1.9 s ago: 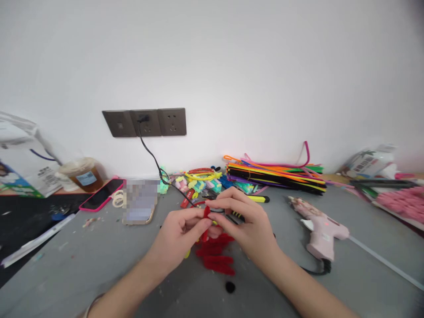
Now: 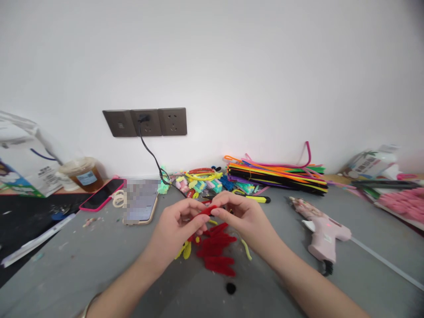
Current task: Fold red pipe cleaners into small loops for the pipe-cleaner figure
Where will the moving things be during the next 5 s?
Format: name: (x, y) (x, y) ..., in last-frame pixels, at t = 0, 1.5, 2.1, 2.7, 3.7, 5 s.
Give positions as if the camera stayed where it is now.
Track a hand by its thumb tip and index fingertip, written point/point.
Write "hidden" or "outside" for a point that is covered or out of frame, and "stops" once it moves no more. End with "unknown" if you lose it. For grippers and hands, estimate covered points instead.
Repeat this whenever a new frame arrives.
short folded red pipe cleaner: (208, 211) (212, 226) (213, 227) hidden (210, 213) (208, 215)
long red pipe cleaner: (205, 202) (198, 206) (188, 177) (274, 188) (279, 201) (262, 195)
left hand: (207, 215)/(207, 216) (178, 218)/(181, 222) (155, 180)/(152, 182) (206, 216)/(206, 220) (205, 216)/(197, 222) (205, 217)/(205, 215)
right hand: (210, 208)/(211, 212) (226, 218)/(220, 223) (221, 204)/(214, 203) (218, 200)/(212, 212) (225, 193)/(235, 201) (217, 208)/(225, 213)

